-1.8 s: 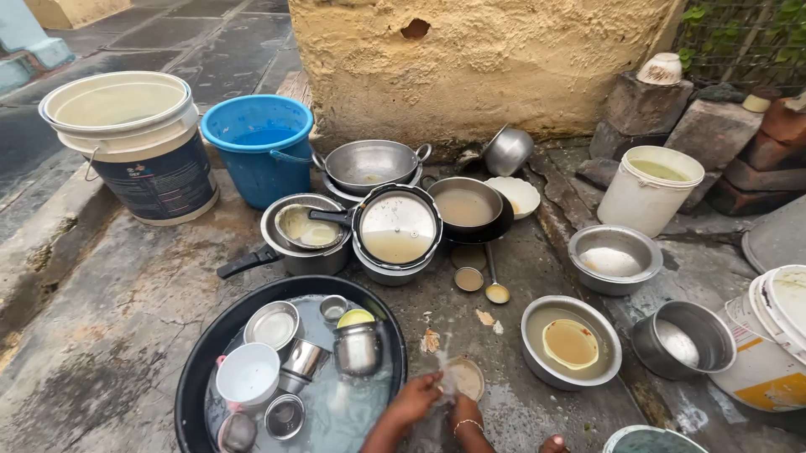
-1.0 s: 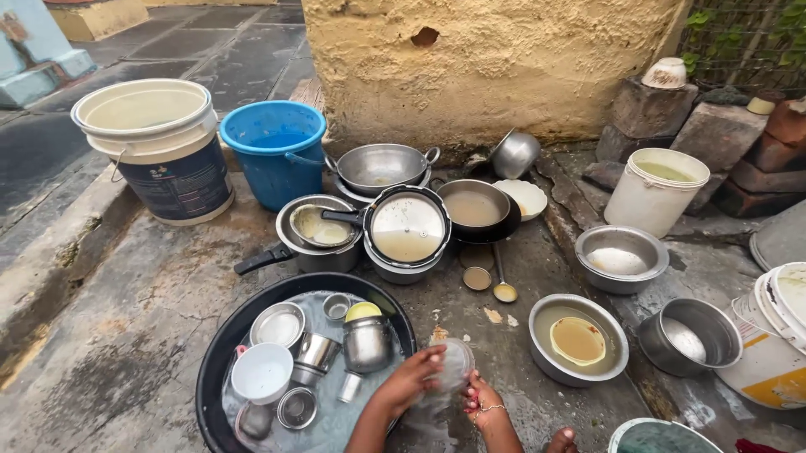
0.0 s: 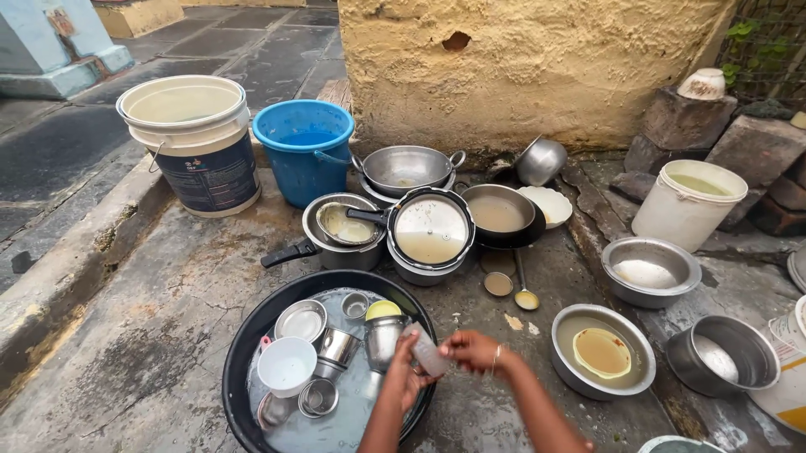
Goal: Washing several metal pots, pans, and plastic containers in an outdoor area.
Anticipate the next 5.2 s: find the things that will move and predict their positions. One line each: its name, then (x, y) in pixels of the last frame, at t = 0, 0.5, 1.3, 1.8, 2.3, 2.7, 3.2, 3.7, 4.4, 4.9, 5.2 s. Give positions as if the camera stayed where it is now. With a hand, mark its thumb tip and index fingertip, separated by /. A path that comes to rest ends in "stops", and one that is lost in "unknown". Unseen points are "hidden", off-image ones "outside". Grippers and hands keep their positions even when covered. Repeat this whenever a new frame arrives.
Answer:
clear round plastic container: (426, 351) (377, 363) (379, 355) (378, 356) (378, 355) (380, 347) (390, 340) (392, 344) (387, 331) (390, 340) (389, 338)
small pink scrubber: hidden hidden hidden hidden hidden (409, 333) hidden hidden (388, 357) hidden hidden
left hand: (414, 335)/(414, 332) (340, 355)/(369, 346) (347, 343)/(373, 336) (347, 344)/(374, 339) (344, 341)/(373, 335) (347, 334)/(372, 322) (361, 326)/(388, 318) (366, 327)/(391, 320) (355, 319)/(377, 305) (358, 317)/(401, 325) (362, 321)/(396, 320)
right hand: (444, 354)/(443, 352) (644, 311)/(643, 319) (751, 396)/(752, 395) unknown

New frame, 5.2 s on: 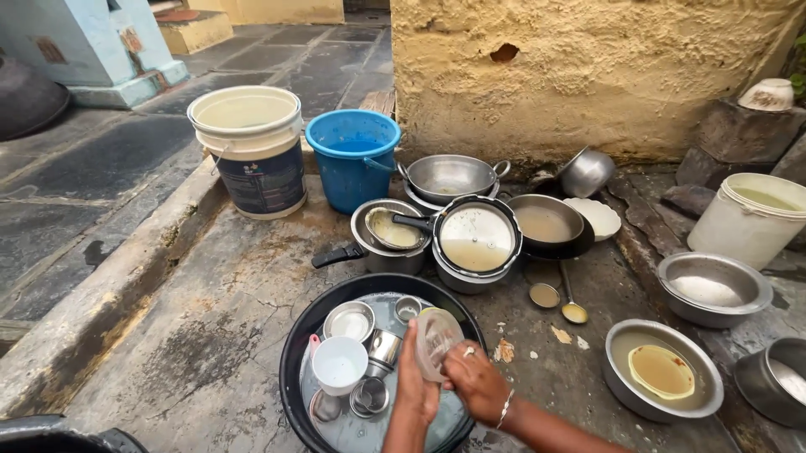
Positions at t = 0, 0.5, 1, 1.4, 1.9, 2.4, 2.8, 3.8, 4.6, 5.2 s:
clear round plastic container: (437, 345) (425, 349) (424, 334) (419, 336) (436, 335) (430, 332) (440, 325) (452, 347) (429, 336) (466, 334)
left hand: (413, 325)/(444, 327) (396, 331)/(428, 325) (397, 326)/(419, 320) (396, 318)/(418, 315) (457, 347)/(421, 302) (462, 347)/(432, 294) (447, 324)/(421, 294) (418, 324)/(449, 308) (390, 315)/(423, 304) (422, 317)/(443, 319)
right hand: (445, 379)/(444, 367) (446, 346)/(445, 360) (430, 360)/(422, 333) (440, 365)/(433, 331) (462, 299)/(450, 333) (456, 286)/(440, 315) (473, 292)/(435, 314) (454, 279)/(459, 286) (438, 352)/(430, 340) (492, 282)/(472, 307)

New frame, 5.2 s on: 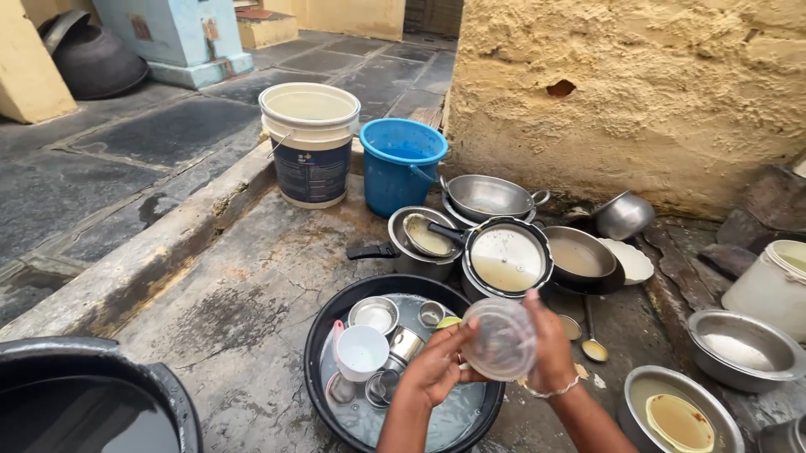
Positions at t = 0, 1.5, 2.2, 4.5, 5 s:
small steel bowl: (568, 327) (568, 327) (568, 327) (534, 352) (550, 385)
left hand: (462, 314)/(478, 321) (485, 344)/(488, 325) (504, 364)/(503, 355) unknown
right hand: (532, 295)/(507, 316) (489, 301)/(473, 298) (499, 294)/(484, 296) (542, 360)/(538, 358) (548, 392)/(549, 389)

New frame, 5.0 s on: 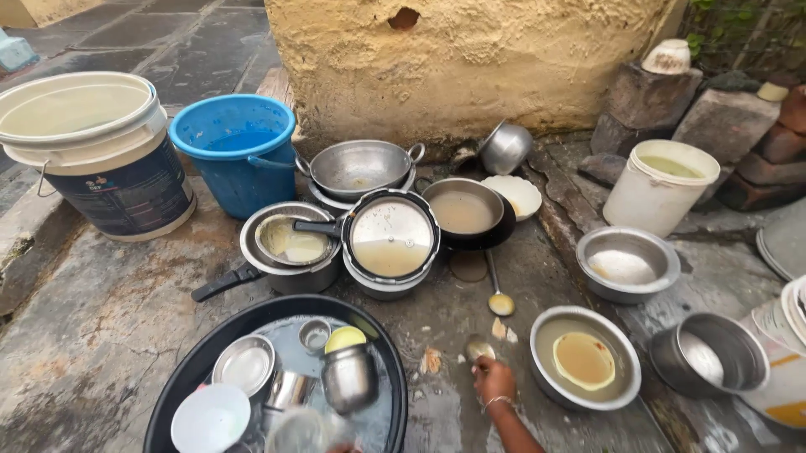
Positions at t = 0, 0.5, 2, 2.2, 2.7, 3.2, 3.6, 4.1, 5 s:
small steel bowl: (479, 351) (448, 387) (365, 395) (363, 401) (360, 397) (355, 397) (354, 400) (350, 407) (345, 415)
small pink scrubber: hidden hidden hidden hidden outside outside (391, 448) outside outside
right hand: (476, 364)/(477, 360) (464, 412)/(457, 407) (383, 430)/(350, 403) (382, 434)/(350, 412) (351, 443)/(344, 397) (368, 441)/(343, 402) (368, 438)/(340, 384) (365, 450)/(329, 412) outside/(324, 391)

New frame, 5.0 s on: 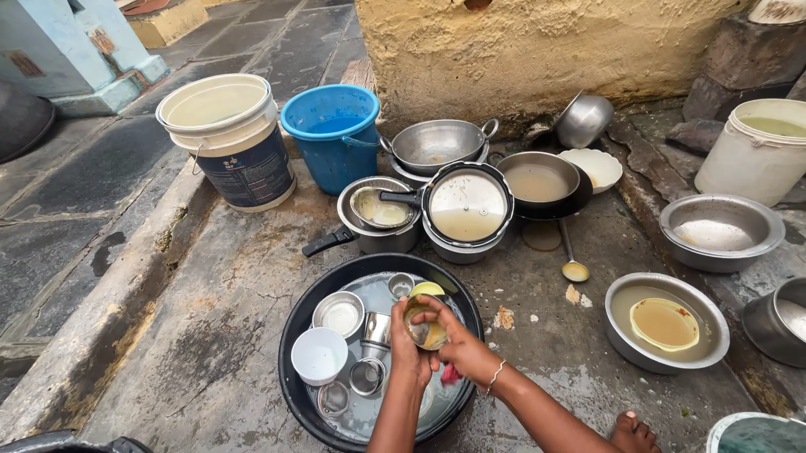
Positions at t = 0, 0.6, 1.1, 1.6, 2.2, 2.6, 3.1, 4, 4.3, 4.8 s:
small steel bowl: (427, 326) (431, 330) (462, 312) (482, 299) (510, 328) (512, 360) (512, 360) (524, 359) (506, 333) (474, 350)
small pink scrubber: (451, 374) (476, 370) (494, 368) (487, 358) (497, 360) (503, 362) (509, 364) (527, 345) (534, 338) hidden
left hand: (396, 299)/(426, 307) (411, 304)/(424, 304) (444, 287)/(453, 292) (477, 279)/(479, 284) (497, 300)/(502, 304) (428, 383)/(424, 389) (467, 337)/(471, 339) (496, 413)/(500, 410) (473, 372)/(475, 368) (449, 340)/(469, 336)
right hand: (436, 361)/(410, 310) (458, 352)/(420, 338) (492, 344)/(461, 322) (486, 349)/(473, 324) (516, 324)/(522, 320) (533, 348)/(531, 351) (499, 354)/(494, 357) (521, 373)/(514, 370) (518, 328)/(515, 323) (584, 309)/(599, 304)

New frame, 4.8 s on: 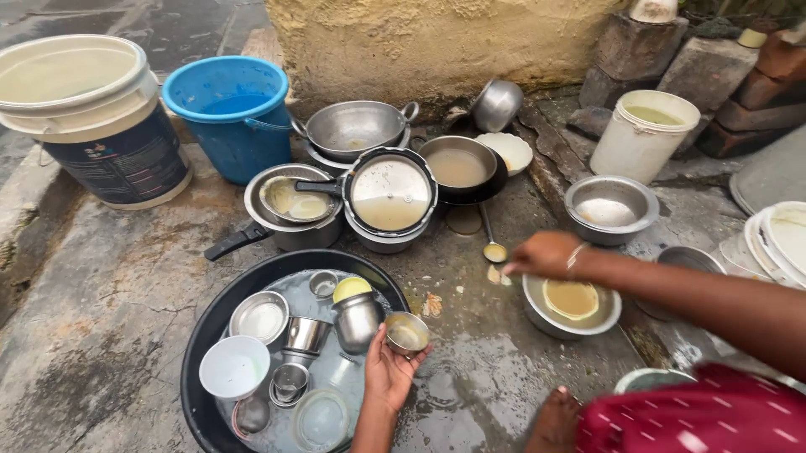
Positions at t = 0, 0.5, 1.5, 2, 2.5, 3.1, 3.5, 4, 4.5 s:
small steel bowl: (405, 333) (374, 335) (377, 342) (374, 342) (345, 350) (382, 335) (400, 278) (405, 272) (419, 278)
left hand: (379, 327)/(400, 319) (341, 325)/(367, 319) (347, 329)/(369, 325) (340, 329)/(371, 320) (321, 325)/(348, 322) (364, 305)/(379, 304) (388, 257)/(397, 259) (406, 256)/(405, 254) (408, 262)/(413, 263)
right hand: (509, 279)/(520, 273) (656, 416)/(655, 420) (611, 406)/(606, 400) (563, 228)/(544, 230) (360, 372)/(349, 371) (386, 338)/(373, 330) (397, 302)/(390, 290) (414, 296)/(406, 290) (420, 289)/(404, 290)

